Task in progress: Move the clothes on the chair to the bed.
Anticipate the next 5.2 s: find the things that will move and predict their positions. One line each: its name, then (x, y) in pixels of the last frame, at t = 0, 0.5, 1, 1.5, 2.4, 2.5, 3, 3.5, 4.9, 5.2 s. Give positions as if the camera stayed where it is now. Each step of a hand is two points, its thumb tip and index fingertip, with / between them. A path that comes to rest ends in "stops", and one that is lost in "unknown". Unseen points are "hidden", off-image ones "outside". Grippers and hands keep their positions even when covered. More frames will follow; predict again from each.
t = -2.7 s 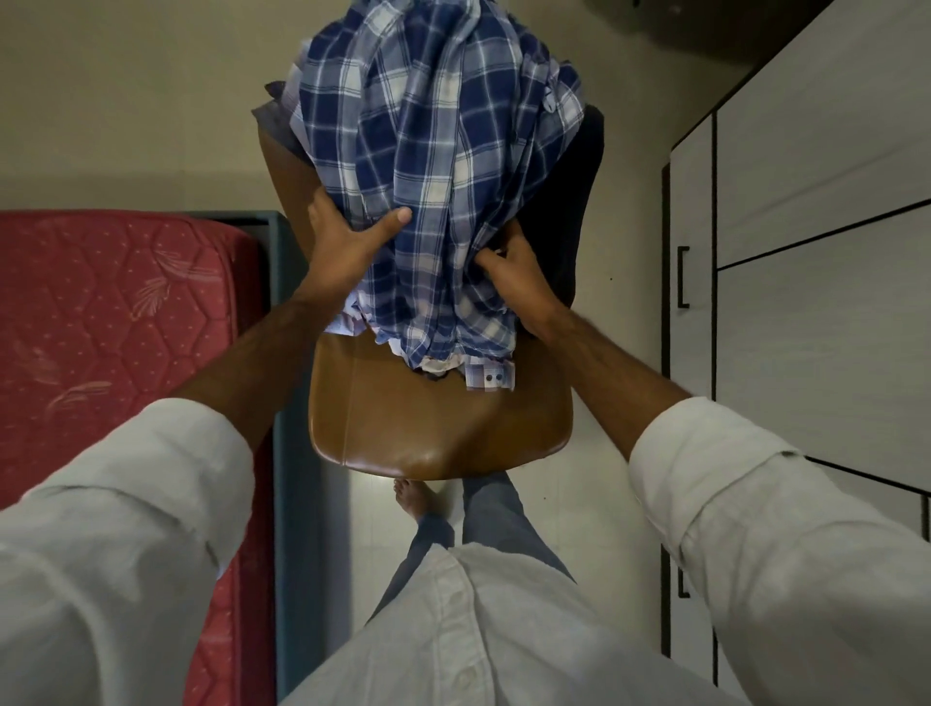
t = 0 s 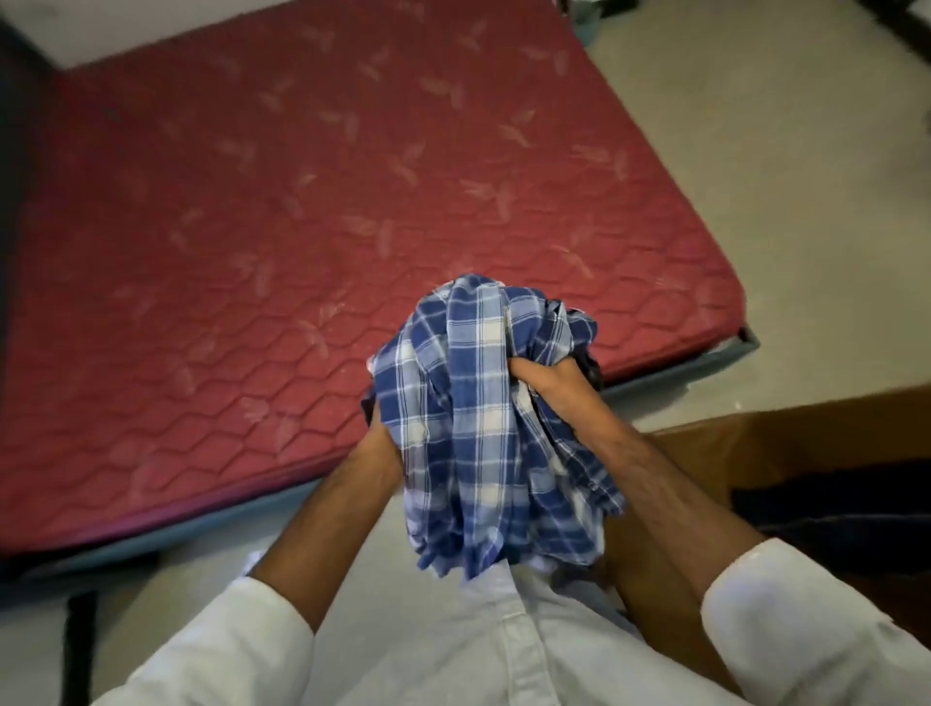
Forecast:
bundle of plaid and patterned shirts: (487, 422) (183, 307) (246, 375) (246, 375) (246, 375) (246, 375) (246, 375) (246, 375) (257, 389) (243, 365)
dark navy trousers with white piping: (851, 517) (851, 517) (851, 517) (851, 517) outside outside (646, 414) (363, 395) (215, 357) (209, 344)
left hand: (408, 389)/(435, 401) (1, 310)/outside (363, 394)/(365, 379) (727, 423)/(721, 411) outside outside (743, 441)/(718, 414) (285, 391)/(324, 397) (149, 357)/(153, 357) (126, 333)/(146, 340)
right hand: (511, 366)/(512, 345) (65, 274)/(103, 266) (431, 387)/(431, 370) (798, 489)/(820, 477) outside outside (833, 373)/(763, 374) (303, 386)/(302, 367) (169, 338)/(171, 329) (148, 326)/(155, 318)

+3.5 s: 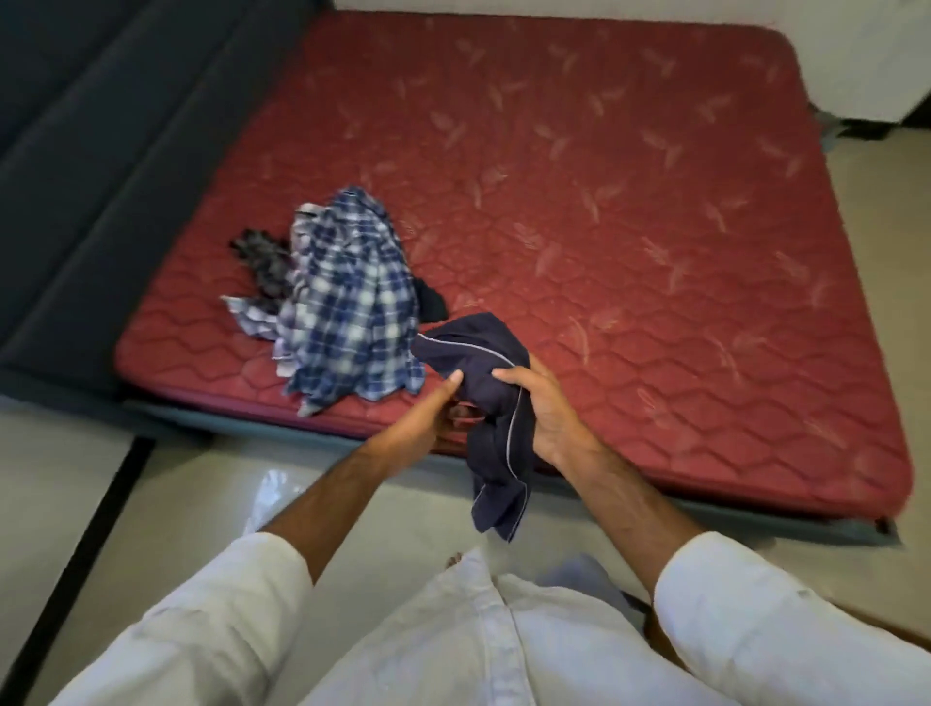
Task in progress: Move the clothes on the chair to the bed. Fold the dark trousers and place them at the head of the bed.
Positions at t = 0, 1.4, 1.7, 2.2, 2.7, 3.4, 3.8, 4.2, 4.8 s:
bundle of plaid and patterned shirts: (342, 303) (370, 334) (370, 308) (369, 169) (414, 187) (411, 154) stops
dark navy trousers with white piping: (492, 400) (344, 289) (345, 276) (349, 95) (359, 143) (404, 217) (413, 336) (426, 336) (429, 339)
left hand: (464, 373)/(485, 393) (313, 273)/(312, 273) (309, 245)/(316, 257) (330, 85)/(327, 83) (421, 188)/(401, 185) unknown
right hand: (489, 379)/(487, 359) (333, 264)/(338, 257) (323, 247)/(331, 242) (326, 68)/(332, 62) (396, 169)/(391, 137) (424, 231)/(412, 228) (420, 270)/(417, 265) (428, 274)/(418, 267) (454, 277)/(435, 281)

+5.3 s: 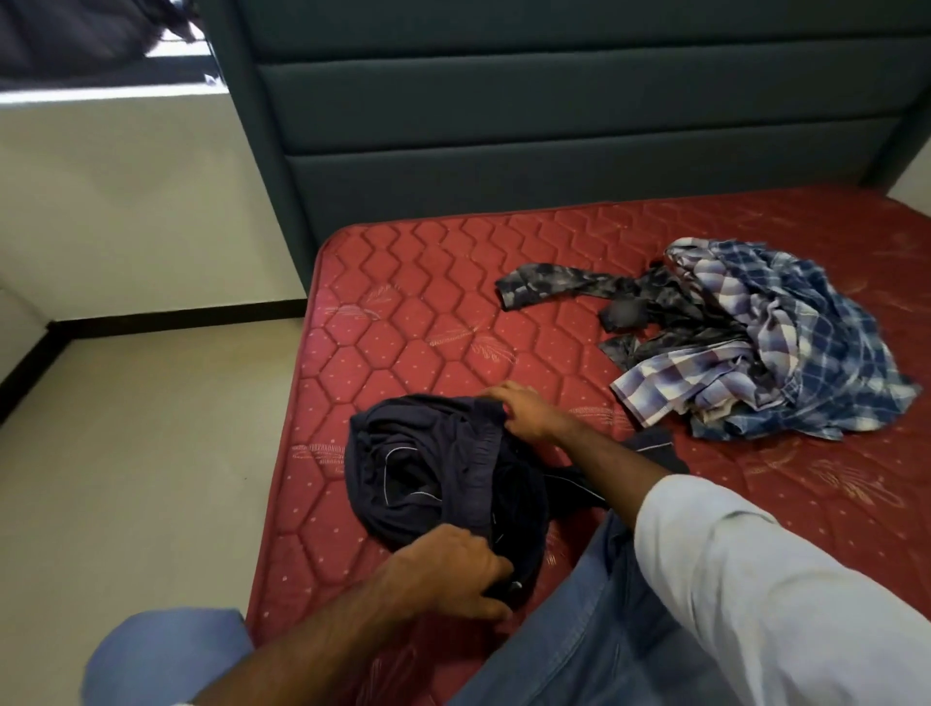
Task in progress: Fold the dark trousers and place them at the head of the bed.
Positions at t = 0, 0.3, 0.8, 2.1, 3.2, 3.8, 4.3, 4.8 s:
dark navy trousers with white piping: (458, 480) (456, 473) (418, 460) outside outside outside outside outside
left hand: (510, 606)/(488, 570) (447, 540)/(418, 517) (303, 351)/(302, 346) unknown
right hand: (509, 427)/(484, 403) (491, 424)/(474, 415) (483, 304)/(492, 318) unknown

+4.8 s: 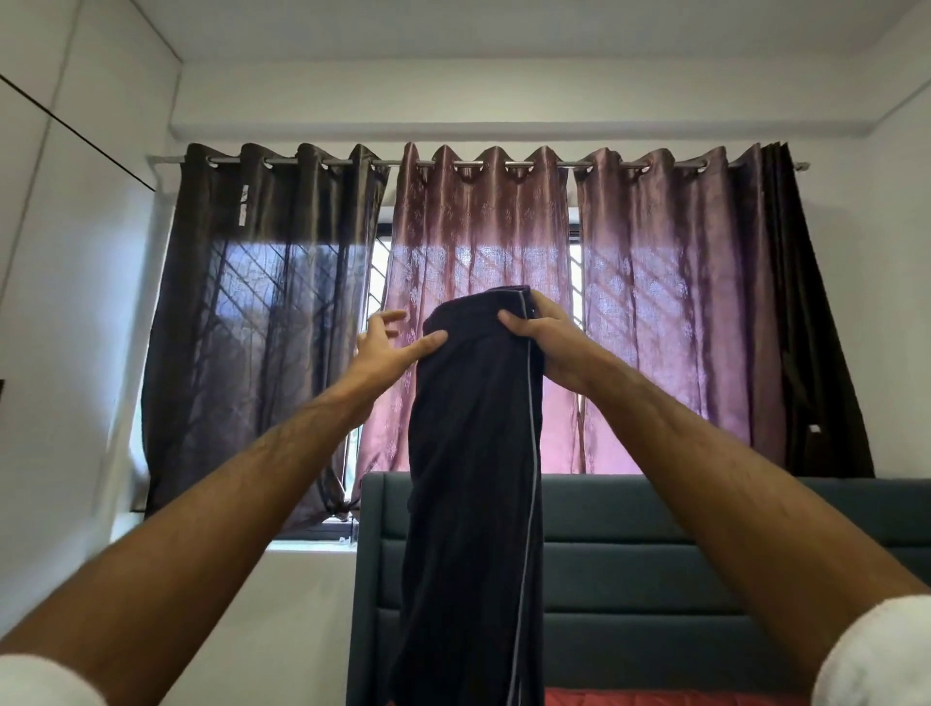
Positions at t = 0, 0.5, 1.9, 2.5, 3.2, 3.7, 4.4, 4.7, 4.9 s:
dark navy trousers with white piping: (473, 517) (531, 498) outside outside outside outside outside outside outside
left hand: (448, 333)/(418, 316) (479, 374)/(479, 362) (416, 582)/(429, 558) outside/(440, 695) outside outside outside outside outside
right hand: (495, 320)/(492, 305) (529, 320)/(515, 304) (498, 576)/(481, 559) (471, 688)/(485, 666) outside outside outside outside outside

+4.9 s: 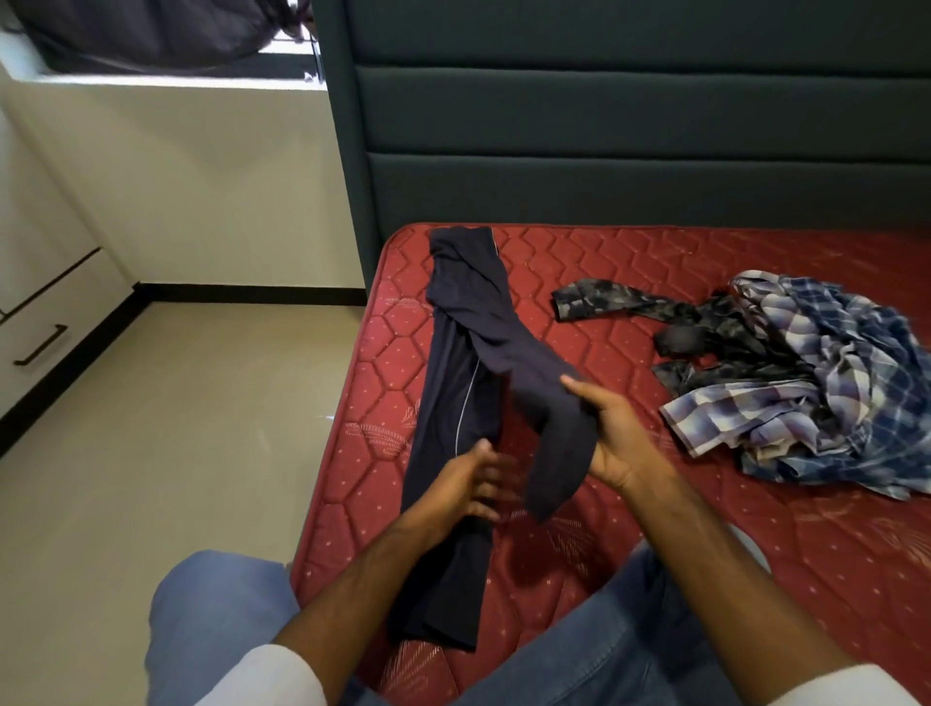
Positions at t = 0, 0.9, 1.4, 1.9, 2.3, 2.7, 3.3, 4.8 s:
dark navy trousers with white piping: (473, 408) (448, 424) (452, 427) (454, 426) (459, 423) (461, 427) (465, 396) (475, 451)
left hand: (494, 447)/(515, 473) (381, 542)/(375, 535) (396, 556)/(383, 551) (417, 573)/(405, 548) (422, 569)/(422, 561) (409, 586)/(394, 559) (406, 556)/(426, 527) (445, 410)/(430, 411)
right hand: (555, 387)/(531, 387) (450, 554)/(457, 544) (470, 590)/(485, 574) (463, 592)/(461, 583) (476, 593)/(466, 596) (496, 608)/(504, 575) (487, 560)/(472, 521) (493, 620)/(461, 630)

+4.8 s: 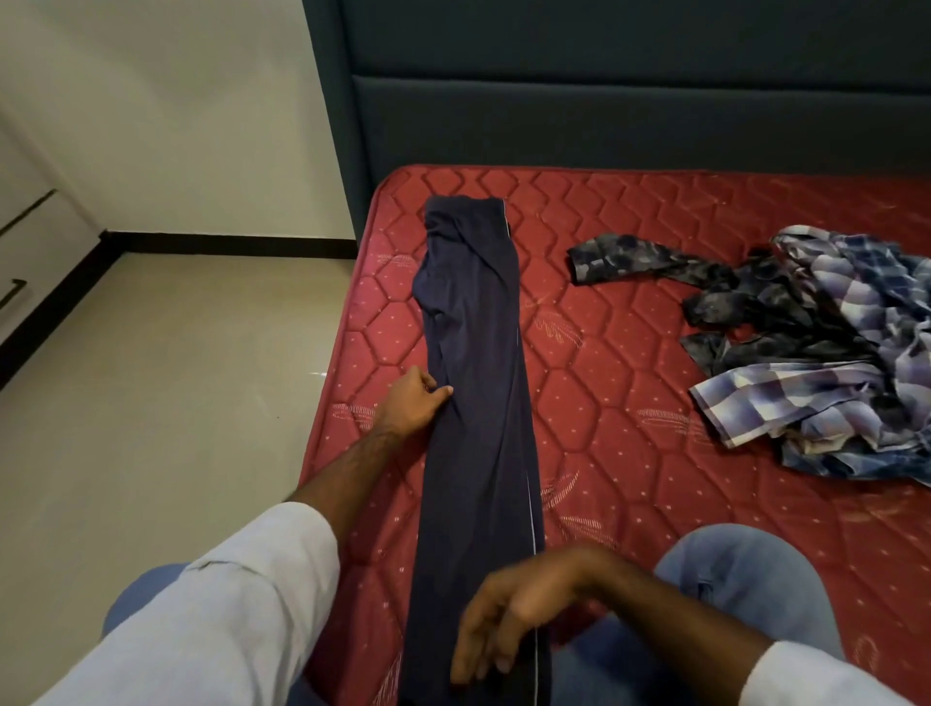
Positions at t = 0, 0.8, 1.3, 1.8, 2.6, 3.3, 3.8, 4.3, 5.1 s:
dark navy trousers with white piping: (480, 437) (473, 405) (473, 367) (469, 353) (475, 392) (473, 383) (474, 382) (477, 419) (475, 443)
left hand: (446, 390)/(429, 391) (411, 379)/(405, 384) (428, 323)/(421, 320) (396, 305)/(392, 299) (431, 343)/(424, 347) (431, 297)/(412, 319) (435, 289)/(433, 307) (455, 379)/(440, 384) (440, 423)/(439, 432)
right hand: (504, 647)/(467, 653) (527, 366)/(535, 374) (514, 307)/(521, 315) (523, 265)/(530, 281) (522, 353)/(532, 359) (516, 308)/(531, 319) (512, 311)/(529, 323) (502, 378)/(515, 374) (516, 422)/(536, 432)

